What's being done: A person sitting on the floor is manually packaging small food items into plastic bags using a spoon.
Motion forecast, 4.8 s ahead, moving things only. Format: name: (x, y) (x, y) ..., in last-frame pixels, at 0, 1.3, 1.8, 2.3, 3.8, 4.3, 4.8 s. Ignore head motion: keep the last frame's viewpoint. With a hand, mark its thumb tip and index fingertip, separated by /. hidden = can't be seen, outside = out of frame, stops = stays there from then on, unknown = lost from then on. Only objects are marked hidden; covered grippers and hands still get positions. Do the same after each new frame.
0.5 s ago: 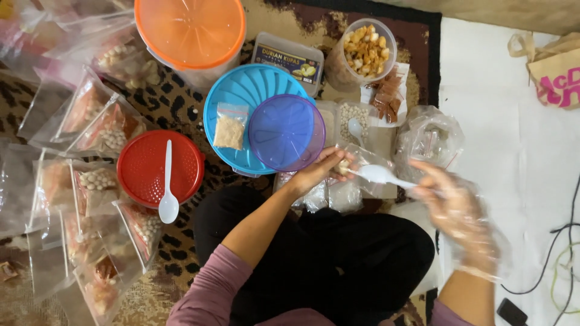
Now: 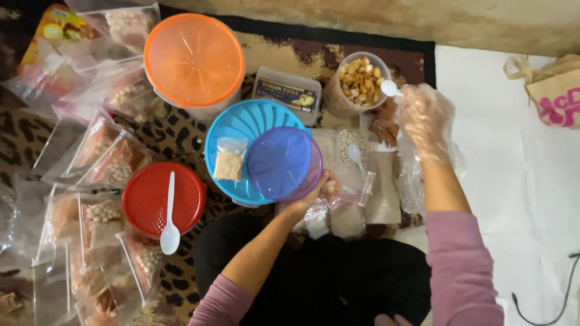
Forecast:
white plastic spoon: (394, 91) (367, 86) (351, 89) (354, 90) (355, 83) (355, 80) (384, 92)
left hand: (318, 170)/(325, 178) (331, 171)/(327, 171) (336, 171)/(330, 170) (334, 170)/(329, 171) (333, 170)/(328, 171) (333, 170)/(329, 172) (328, 169)/(326, 175)
right hand: (400, 96)/(404, 97) (380, 92)/(376, 92) (367, 83)/(371, 88) (364, 90)/(368, 94) (355, 87)/(355, 87) (360, 84)/(360, 86) (393, 100)/(393, 98)

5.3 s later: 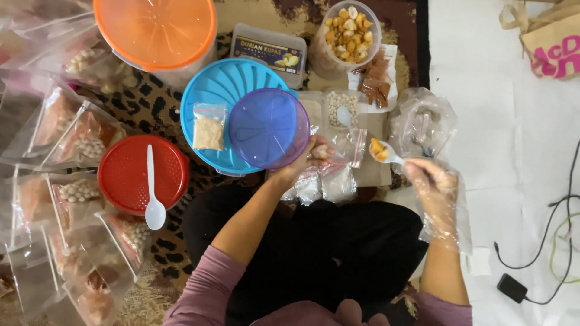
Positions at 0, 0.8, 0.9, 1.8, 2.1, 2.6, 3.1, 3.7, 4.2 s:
white plastic spoon: (391, 157) (359, 147) (354, 145) (352, 145) (355, 147) (357, 150) (353, 151) (352, 153) (396, 61)
spoonful of orange snack pieces: (379, 149) (343, 144) (339, 142) (328, 142) (327, 142) (329, 153) (328, 157) (326, 156) (325, 147)
left hand: (311, 134)/(323, 140) (319, 139)/(328, 144) (322, 138)/(333, 143) (334, 153)/(335, 142) (333, 147)/(334, 143) (318, 132)/(344, 144) (326, 136)/(343, 146) (323, 132)/(341, 145) (316, 129)/(331, 137)
right hand: (401, 166)/(401, 162) (372, 149)/(369, 149) (370, 151)/(365, 147) (381, 158)/(377, 157) (380, 163)/(380, 162) (385, 161)/(381, 159) (379, 163)/(378, 161) (378, 168)/(377, 165) (412, 78)/(407, 72)

